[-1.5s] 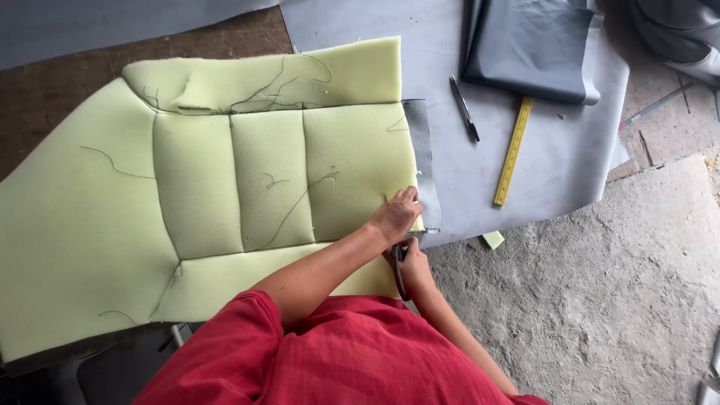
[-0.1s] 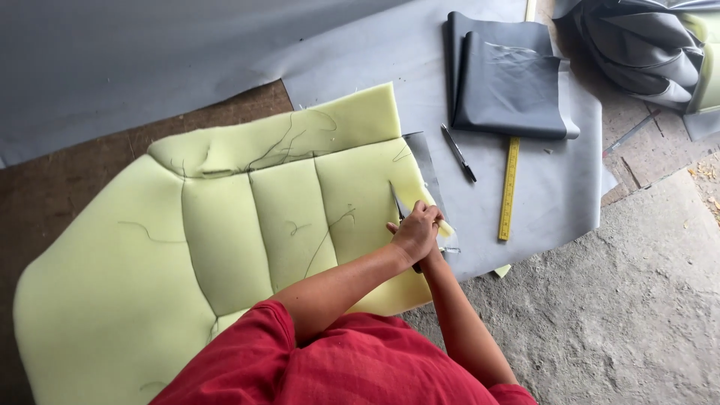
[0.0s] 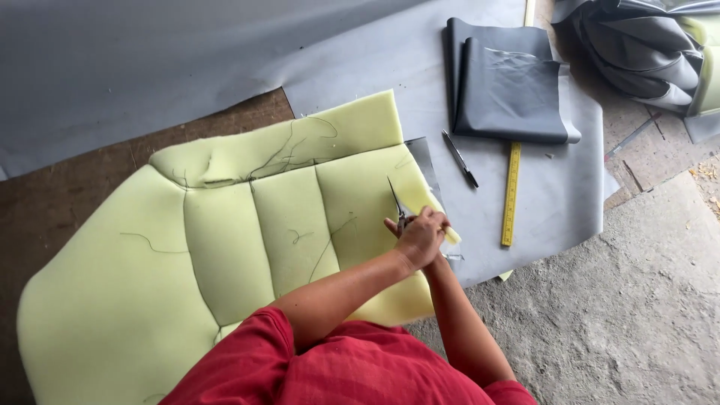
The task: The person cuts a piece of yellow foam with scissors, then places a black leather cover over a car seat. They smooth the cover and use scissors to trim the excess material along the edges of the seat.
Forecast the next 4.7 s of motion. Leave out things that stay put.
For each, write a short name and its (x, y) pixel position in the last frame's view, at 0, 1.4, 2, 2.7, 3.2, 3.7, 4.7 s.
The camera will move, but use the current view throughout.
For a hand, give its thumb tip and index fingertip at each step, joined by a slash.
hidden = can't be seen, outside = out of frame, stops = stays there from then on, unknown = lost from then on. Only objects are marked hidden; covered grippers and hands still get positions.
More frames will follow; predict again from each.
black leather seat cover with yellow foam backing: (234, 250) (235, 237) (233, 254) (233, 252) (262, 210) (236, 245) (229, 247)
scissors with dark red handles: (403, 218) (466, 225) (608, 279) (435, 270) (446, 278) (410, 249) (411, 220)
yellow foam strip: (435, 208) (457, 248) (578, 255) hidden hidden hidden hidden
left hand: (441, 230)/(444, 226) (383, 170)/(376, 98) (327, 161)/(328, 158) (361, 176)/(354, 153) (350, 140)/(334, 110) (370, 204)/(382, 198) (373, 208)/(378, 208)
right hand: (393, 227)/(412, 229) (460, 237)/(453, 214) (590, 267)/(602, 273) (423, 258)/(427, 276) (437, 270)/(436, 280) (396, 234)/(403, 248) (395, 206)/(403, 226)

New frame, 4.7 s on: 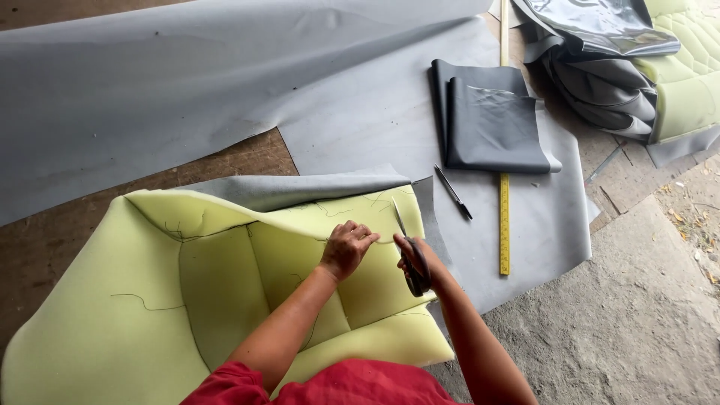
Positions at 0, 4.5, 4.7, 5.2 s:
black leather seat cover with yellow foam backing: (225, 287) outside outside outside
scissors with dark red handles: (408, 247) hidden outside outside
left hand: (370, 238)/(375, 237) outside outside outside

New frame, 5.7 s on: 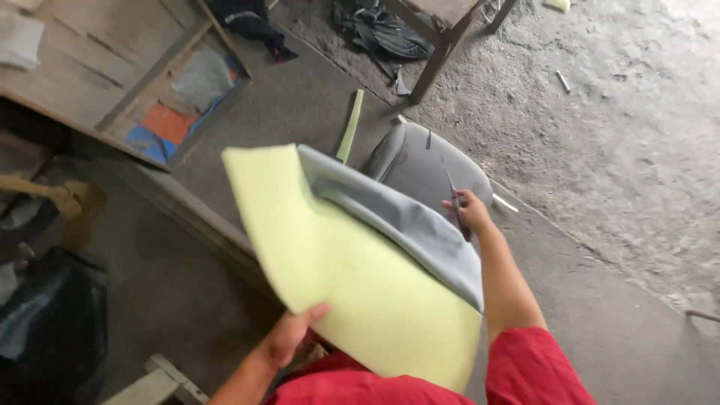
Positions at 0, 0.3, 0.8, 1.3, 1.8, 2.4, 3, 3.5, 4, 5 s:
black leather seat cover with yellow foam backing: (366, 264) (340, 256) (350, 235) (362, 261) (383, 250) (452, 178) (440, 202) (395, 248) (401, 249) (333, 264)
scissors with dark red handles: (457, 202) (414, 238) (443, 196) (363, 330) (484, 307) (586, 211) (558, 294) (509, 315) (510, 315) (443, 247)
left hand: (326, 306)/(330, 288) (332, 301)/(326, 290) (343, 278)/(352, 280) (240, 208)/(254, 205) (325, 217)/(318, 195) (382, 104)/(373, 98) (318, 186)/(318, 150) (368, 263)/(381, 249) (362, 252)/(387, 248) (280, 326)/(279, 336)
right hand: (441, 204)/(451, 195) (405, 236)/(404, 231) (430, 209)/(430, 188) (366, 348)/(365, 320) (462, 302)/(486, 310) (566, 210)/(586, 209) (535, 290)/(561, 287) (491, 310)/(513, 305) (494, 308)/(516, 305) (428, 247)/(448, 253)

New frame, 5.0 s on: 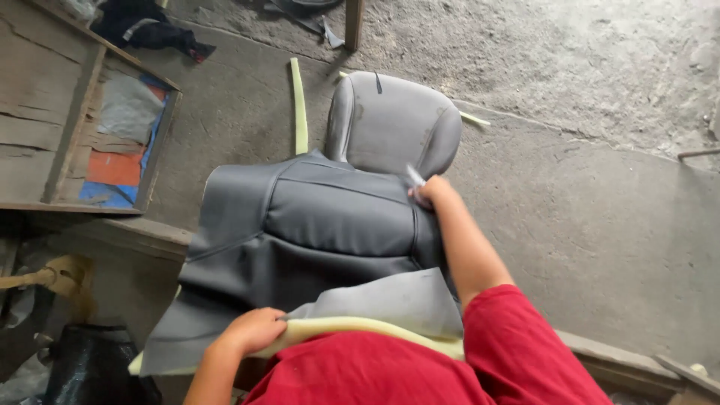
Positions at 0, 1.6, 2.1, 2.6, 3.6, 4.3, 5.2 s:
black leather seat cover with yellow foam backing: (315, 247) (318, 236) (306, 246) (307, 248) (404, 102) (370, 217) (379, 206)
scissors with dark red handles: (421, 189) (386, 170) (411, 186) (408, 184) (575, 42) (416, 228) (447, 205)
right hand: (405, 195)/(428, 193) (377, 186)/(386, 174) (398, 198)/(416, 182) (415, 197)/(406, 185) (529, 81)/(535, 45) (413, 248)/(415, 219) (437, 220)/(454, 202)

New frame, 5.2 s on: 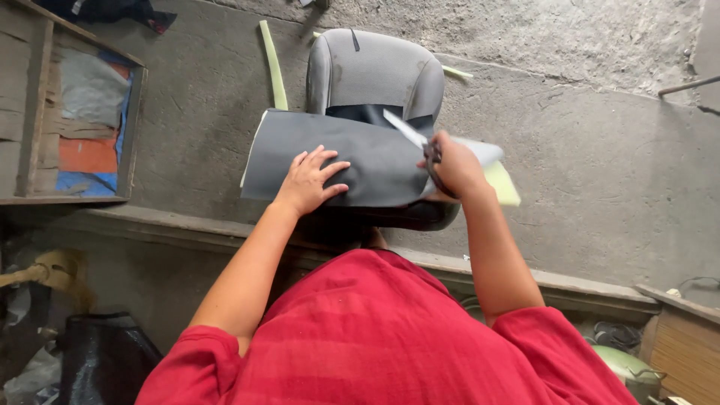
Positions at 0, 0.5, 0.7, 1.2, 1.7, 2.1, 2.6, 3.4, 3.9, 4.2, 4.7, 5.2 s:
black leather seat cover with yellow foam backing: (360, 158) (351, 162) (355, 163) (354, 170) (361, 171) (369, 164) (391, 33) (353, 150) (363, 160) (367, 155) (377, 148) (377, 131)
scissors with dark red handles: (428, 150) (467, 149) (420, 151) (482, 145) (442, 193) (483, 200) (579, 11) (496, 189) (494, 190) (495, 194) (434, 210) (444, 220)
left hand: (347, 188)/(345, 167) (333, 211)/(346, 179) (328, 208)/(343, 187) (348, 217)/(339, 202) (353, 213)/(355, 193) (290, 167)/(251, 144) outside (255, 168)/(247, 147) (332, 173)/(343, 151) (373, 210)/(384, 170) (360, 223)/(387, 171) (362, 203)/(383, 173)
right hand: (418, 165)/(435, 147) (447, 162)/(470, 146) (423, 171)/(431, 152) (460, 158)/(484, 146) (431, 203)/(443, 189) (459, 187)/(484, 190) (545, 15)/outside (473, 186)/(491, 176) (471, 188)/(490, 174) (475, 193)/(495, 181) (434, 216)/(445, 192) (436, 223)/(453, 190)

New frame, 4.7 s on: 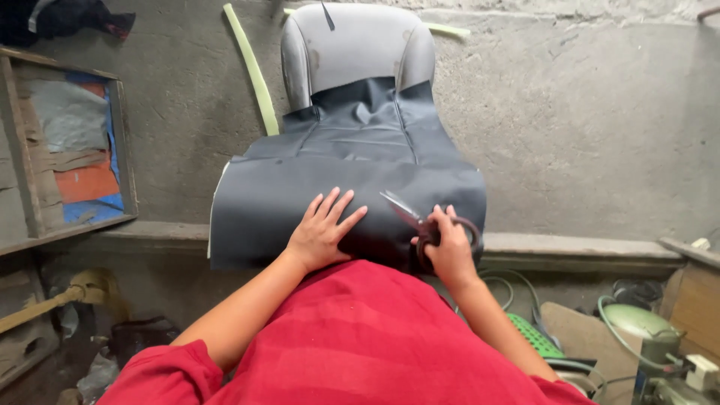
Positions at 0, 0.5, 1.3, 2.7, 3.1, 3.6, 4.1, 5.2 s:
black leather seat cover with yellow foam backing: (354, 180) (352, 160) (358, 172) (361, 189) (357, 180) (352, 196) (358, 199) (359, 198)
scissors with dark red handles: (425, 227) (437, 237) (439, 138) (435, 119) (397, 78) stops
left hand: (347, 259)/(365, 210) (344, 246)/(361, 212) (291, 135)/(261, 136) (353, 139)/(351, 142) (332, 137)/(333, 135) (327, 141)/(323, 152) (299, 147)/(293, 155) (338, 129)/(337, 135)
right hand: (423, 244)/(431, 220) (426, 249)/(441, 212) (429, 131)/(442, 127) (426, 114)/(432, 102) (387, 92)/(386, 69) (371, 150)/(377, 154) (398, 146)/(399, 150) (410, 151)/(416, 156)

